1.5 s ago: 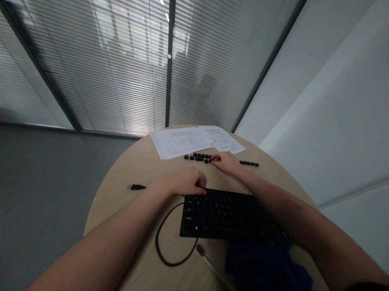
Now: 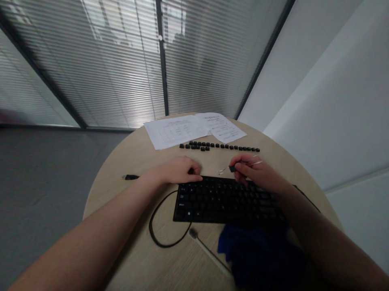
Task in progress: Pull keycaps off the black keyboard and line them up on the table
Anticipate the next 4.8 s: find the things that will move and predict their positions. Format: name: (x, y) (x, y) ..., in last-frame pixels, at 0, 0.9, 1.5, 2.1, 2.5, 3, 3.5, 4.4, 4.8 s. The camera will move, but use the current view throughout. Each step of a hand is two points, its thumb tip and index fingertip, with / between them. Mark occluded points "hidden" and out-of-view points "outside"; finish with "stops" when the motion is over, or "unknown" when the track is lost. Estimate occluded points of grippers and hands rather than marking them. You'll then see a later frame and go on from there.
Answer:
wire keycap puller with black handle: (235, 168) (232, 178) (230, 178) (229, 178) (235, 178) (232, 173) (227, 177) (227, 181) (222, 184)
black keycap: hidden hidden hidden hidden (219, 179) (214, 173) (210, 171) (215, 177) (212, 180)
left hand: (201, 179)/(195, 180) (203, 180)/(195, 179) (203, 180)/(196, 180) (202, 180)/(195, 180) (203, 180)/(196, 180) (209, 175)/(212, 171) (207, 177)/(207, 175) (213, 182)/(216, 181) (211, 183)/(216, 182)
right hand: (232, 165)/(231, 170) (225, 173)/(228, 180) (224, 175)/(225, 183) (221, 181)/(225, 187) (236, 170)/(234, 182) (238, 170)/(230, 176) (234, 177)/(224, 180) (219, 181)/(215, 177) (216, 182)/(216, 180)

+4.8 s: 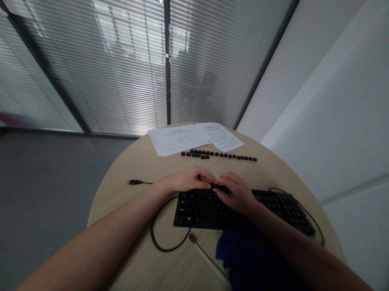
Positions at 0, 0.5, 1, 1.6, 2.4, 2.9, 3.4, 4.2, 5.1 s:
wire keycap puller with black handle: (221, 190) hidden hidden hidden (234, 179) (235, 183) (237, 184) (235, 184) (243, 178)
black keycap: (212, 186) (217, 161) (212, 157) stops
left hand: (211, 189)/(216, 188) (200, 182)/(202, 185) (201, 183)/(199, 184) (200, 183)/(198, 185) (202, 183)/(195, 185) stops
right hand: (215, 188)/(215, 187) (220, 164)/(220, 161) (213, 159)/(215, 158) (214, 158)/(213, 155) (236, 174)/(233, 180) (237, 174)/(234, 184) (233, 181)/(233, 189) (229, 190)/(232, 196) (249, 171)/(241, 181)

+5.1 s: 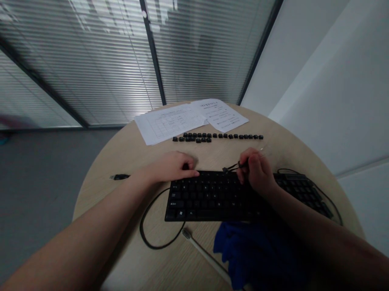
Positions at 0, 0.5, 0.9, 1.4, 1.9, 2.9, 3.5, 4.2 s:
wire keycap puller with black handle: (242, 164) (225, 173) (222, 176) (221, 178) (233, 172) (228, 183) hidden hidden
black keycap: (225, 170) (208, 166) (204, 168) (202, 168) (196, 153) (216, 176) (221, 144) (213, 141)
left hand: (198, 173)/(188, 173) (206, 172)/(212, 164) (205, 176)/(206, 173) (204, 175)/(203, 173) (198, 160)/(200, 155) (213, 178)/(220, 163) (201, 177)/(200, 176) (202, 182)/(199, 175)
right hand: (249, 156)/(241, 167) (229, 181)/(222, 181) (228, 185)/(218, 185) (228, 187)/(218, 187) (236, 182)/(229, 181) (220, 179)/(218, 176) (224, 148)/(223, 145) (215, 142)/(214, 140)

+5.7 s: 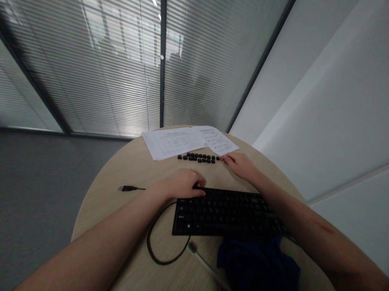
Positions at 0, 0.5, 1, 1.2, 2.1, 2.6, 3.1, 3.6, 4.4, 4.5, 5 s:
wire keycap puller with black handle: hidden (242, 184) (240, 188) (239, 189) (240, 186) (240, 186) (238, 187) (236, 190) (241, 192) stops
left hand: (203, 193)/(200, 190) (203, 192)/(198, 190) (203, 182)/(198, 186) stops
right hand: (223, 157)/(221, 163) (245, 187)/(239, 186) (245, 178)/(237, 187) (243, 179)/(236, 189) (237, 185)/(237, 193) (235, 185)/(236, 193) (233, 187)/(235, 194) (233, 192)/(234, 198) (239, 191)/(237, 196) (240, 190)/(237, 196) (246, 189)/(240, 190)

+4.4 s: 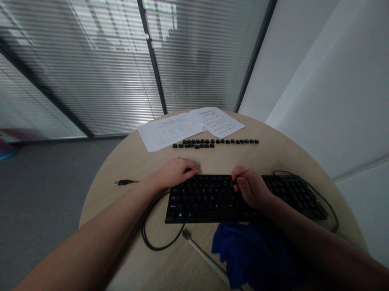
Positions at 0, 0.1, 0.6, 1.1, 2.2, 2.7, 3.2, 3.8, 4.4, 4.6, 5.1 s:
wire keycap puller with black handle: (237, 178) (237, 178) (239, 176) (225, 180) (222, 183) (222, 182) (225, 180) (230, 183) (228, 183) (242, 175) hidden
black keycap: hidden hidden (222, 176) (208, 173) (204, 174) (204, 171) (201, 166) (209, 170) (217, 180) (229, 171) (222, 147)
left hand: (198, 171)/(194, 177) (197, 171)/(193, 176) (197, 171)/(194, 176) (206, 177)/(212, 169) (203, 177)/(204, 175) (203, 176)/(204, 173) (199, 169)/(201, 166) (207, 173)/(211, 163) (213, 183)/(219, 164) (204, 173)/(208, 169) (200, 176)/(202, 176)
right hand: (235, 177)/(233, 182) (235, 176)/(234, 182) (242, 174)/(237, 175) (229, 188)/(222, 188) (227, 191)/(220, 193) (226, 189)/(218, 189) (229, 189)/(222, 189) (228, 179)/(220, 175) (219, 184)/(218, 181) (230, 173)/(230, 171) (223, 148)/(223, 147)

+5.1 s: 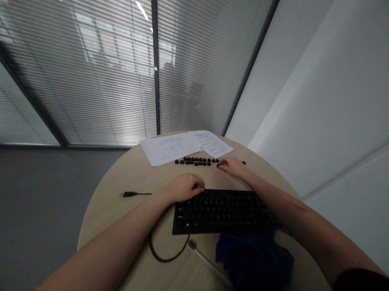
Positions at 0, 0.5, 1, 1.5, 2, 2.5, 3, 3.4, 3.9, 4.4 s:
wire keycap puller with black handle: hidden hidden hidden (249, 180) (240, 183) (237, 188) stops
right hand: (219, 167)/(219, 166) (216, 165)/(215, 165) (217, 163)/(217, 161) (253, 167)/(243, 177) (239, 179)/(236, 182) (237, 182)/(236, 188) (236, 183)/(235, 190) (235, 186)/(236, 192) (232, 194)/(234, 198) (235, 192)/(235, 194)

